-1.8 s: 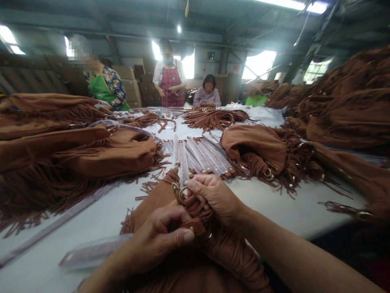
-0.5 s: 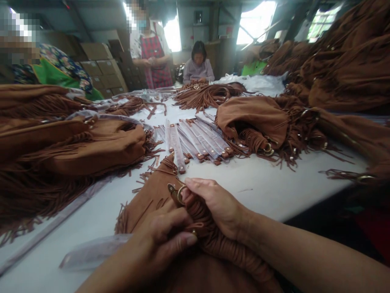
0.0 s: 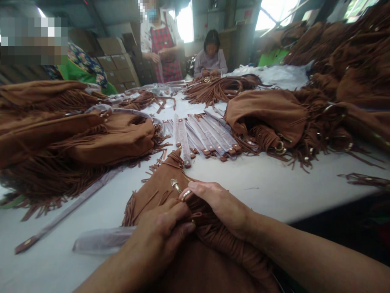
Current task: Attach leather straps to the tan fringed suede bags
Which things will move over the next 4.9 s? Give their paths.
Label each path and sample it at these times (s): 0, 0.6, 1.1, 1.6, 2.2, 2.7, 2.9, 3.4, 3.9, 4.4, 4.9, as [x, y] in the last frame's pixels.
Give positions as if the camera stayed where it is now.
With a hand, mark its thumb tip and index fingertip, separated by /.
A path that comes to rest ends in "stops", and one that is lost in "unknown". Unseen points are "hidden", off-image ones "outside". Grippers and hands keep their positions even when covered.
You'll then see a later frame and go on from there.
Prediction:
tan fringed suede bag: [198, 252] [193, 244] [180, 236] [182, 244] [180, 248] [180, 247] [179, 247] [179, 250] [179, 251] [176, 251] [185, 255]
brown leather strap in plastic sleeve: [102, 241] [98, 248] hidden hidden hidden hidden hidden hidden hidden hidden [71, 247]
left hand: [192, 225]/[196, 225] [188, 225]/[185, 230] [157, 216]/[155, 223] [160, 204]/[153, 215] [162, 206]/[157, 215] [160, 203]/[155, 213] [161, 203]/[155, 212] [160, 206]/[155, 214] [160, 207]/[152, 217] [160, 213]/[147, 224] [158, 207]/[144, 216]
right hand: [189, 182]/[183, 200] [186, 192]/[184, 207] [176, 196]/[179, 213] [169, 204]/[175, 218] [167, 205]/[171, 219] [167, 205]/[170, 222] [167, 205]/[170, 222] [166, 207]/[168, 221] [162, 222]/[171, 221] [168, 212]/[171, 219] [168, 221]/[173, 214]

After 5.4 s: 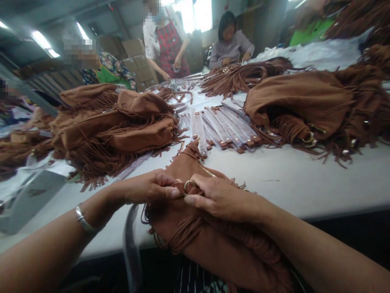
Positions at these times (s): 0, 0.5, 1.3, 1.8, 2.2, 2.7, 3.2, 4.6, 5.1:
tan fringed suede bag: [207, 230] [208, 219] [205, 225] [206, 221] [202, 222] [204, 217] [194, 219] [202, 224] [203, 226]
brown leather strap in plastic sleeve: [131, 244] hidden hidden [133, 204] [133, 187] [133, 191] hidden hidden hidden
left hand: [184, 195]/[171, 203] [187, 176]/[169, 183] [185, 191]/[165, 190] [195, 183]/[179, 191] [198, 193]/[180, 187] [195, 192]/[185, 189] [183, 188]/[176, 185] [191, 189]/[181, 197] [191, 197]/[185, 208]
right hand: [189, 195]/[195, 195] [193, 175]/[196, 186] [190, 186]/[193, 200] [197, 178]/[201, 193] [195, 176]/[200, 191] [198, 179]/[199, 187] [198, 190]/[193, 181] [193, 200]/[201, 200] [196, 192]/[200, 200]

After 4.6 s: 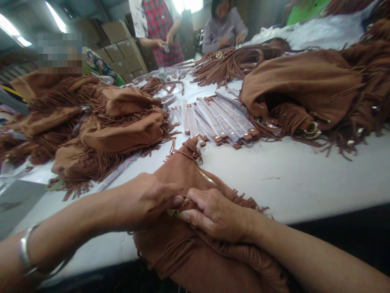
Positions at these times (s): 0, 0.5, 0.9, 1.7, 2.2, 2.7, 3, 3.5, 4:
tan fringed suede bag: [195, 240] [197, 243] [201, 250] [209, 258] [216, 252] [213, 239] [195, 234] [210, 209] [210, 209]
brown leather strap in plastic sleeve: hidden hidden hidden outside [139, 246] [139, 213] [147, 219] [169, 150] [192, 163]
left hand: [181, 199]/[170, 209] [181, 208]/[176, 219] [176, 205]/[170, 213] [203, 214]/[192, 216] [156, 209]/[156, 193] unknown
right hand: [184, 212]/[194, 210] [187, 202]/[193, 210] [184, 204]/[191, 215] [206, 186]/[210, 200] [242, 171]/[242, 185] [245, 164]/[247, 182] [250, 235]/[249, 247] [222, 126]/[215, 139] [203, 157]/[205, 153]

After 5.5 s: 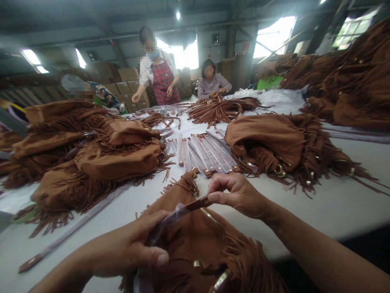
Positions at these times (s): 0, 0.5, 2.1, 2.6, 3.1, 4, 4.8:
tan fringed suede bag: [198, 252] [198, 252] [185, 189] [185, 184] [183, 199] [184, 224] [188, 237]
brown leather strap in plastic sleeve: [152, 238] [133, 249] hidden hidden hidden [159, 239] [156, 248]
left hand: [170, 240]/[176, 227] [171, 189]/[170, 200] unknown
right hand: [206, 199]/[210, 198] [203, 200]/[202, 190] [193, 176]/[182, 175] [192, 174]/[180, 171] [177, 186]/[173, 183] [171, 200]/[175, 197] [169, 209]/[176, 206]

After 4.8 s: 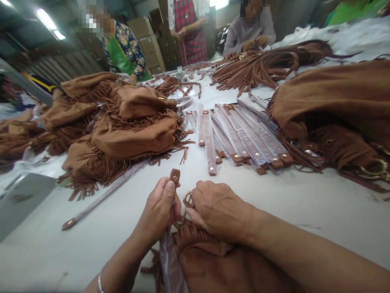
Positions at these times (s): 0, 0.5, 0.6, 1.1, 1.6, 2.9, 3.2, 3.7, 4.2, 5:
tan fringed suede bag: [216, 269] outside outside outside [224, 280] outside outside outside outside [224, 288]
brown leather strap in plastic sleeve: [171, 265] outside outside outside [156, 279] outside outside outside outside outside
left hand: [174, 181]/[180, 190] [177, 206]/[174, 219] [186, 214]/[183, 222] [193, 205]/[194, 210] [201, 200]/[195, 212] [174, 214]/[164, 235] [173, 215]/[160, 239] [179, 220]/[174, 239] [182, 217]/[164, 236] [191, 217]/[169, 231]
right hand: [187, 209]/[196, 203] [183, 229]/[190, 220] [183, 229]/[188, 219] [192, 217]/[193, 206] [193, 214]/[200, 208] [189, 255]/[192, 227] [188, 255]/[193, 228] [189, 255]/[190, 231] [190, 255]/[191, 232] [192, 231]/[197, 220]

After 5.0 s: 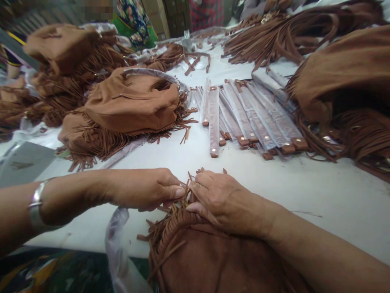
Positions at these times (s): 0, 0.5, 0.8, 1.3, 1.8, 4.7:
tan fringed suede bag: [219, 262] [239, 272] [240, 276] [239, 268] [243, 266] outside
brown leather strap in plastic sleeve: [119, 260] [140, 276] [156, 269] [165, 251] [142, 255] hidden
left hand: [191, 194]/[167, 206] [198, 203]/[180, 210] [199, 192]/[174, 199] [201, 182]/[180, 185] [211, 171]/[185, 184] [275, 216]/[254, 199]
right hand: [191, 208]/[196, 198] [201, 222]/[198, 212] [194, 206]/[204, 201] [204, 188]/[211, 200] [214, 167]/[217, 184] unknown

